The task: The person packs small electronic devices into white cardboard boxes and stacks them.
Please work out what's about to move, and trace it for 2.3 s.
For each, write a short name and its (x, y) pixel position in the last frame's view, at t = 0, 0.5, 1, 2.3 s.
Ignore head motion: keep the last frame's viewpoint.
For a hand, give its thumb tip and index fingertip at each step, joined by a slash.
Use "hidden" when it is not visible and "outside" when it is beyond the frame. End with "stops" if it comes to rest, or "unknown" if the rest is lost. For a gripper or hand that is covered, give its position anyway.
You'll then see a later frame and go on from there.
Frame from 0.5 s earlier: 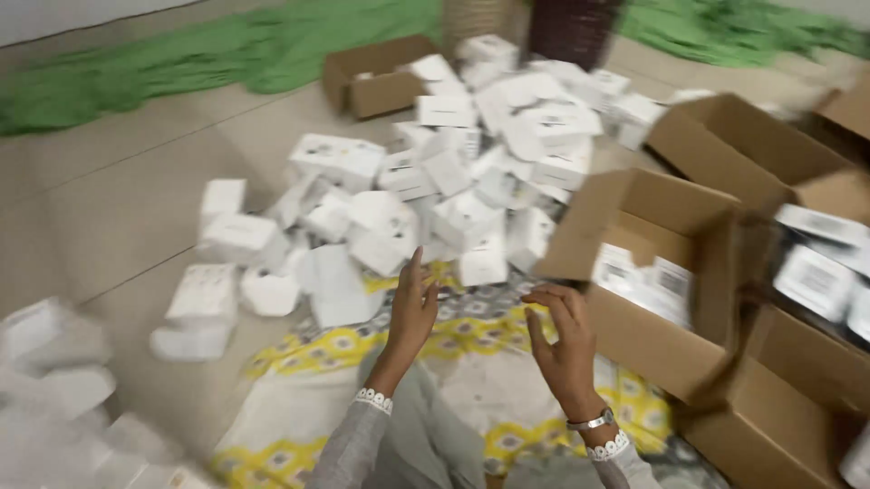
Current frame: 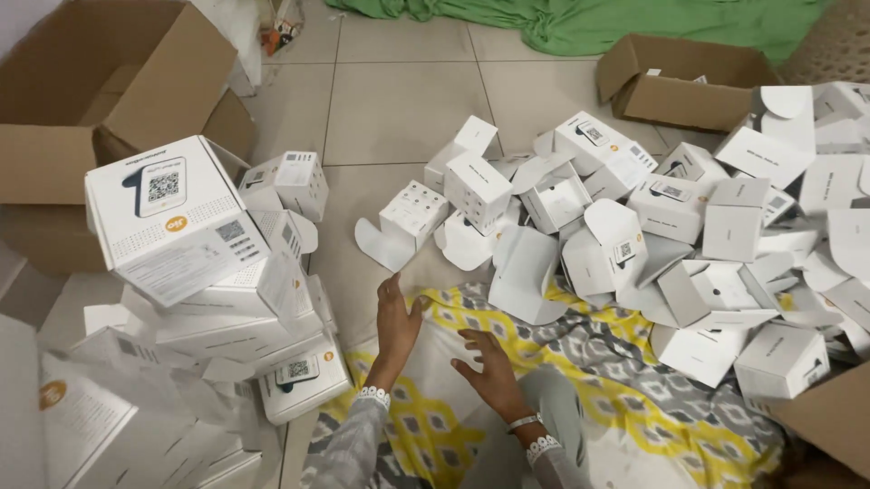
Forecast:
small white cardboard box with open flap: (411, 219) (402, 211) (397, 239) outside
left hand: (419, 297)/(394, 273) (413, 262)/(388, 236) (408, 279)/(399, 267) outside
right hand: (452, 362)/(458, 331) (459, 332)/(476, 319) (464, 334)/(476, 327) outside

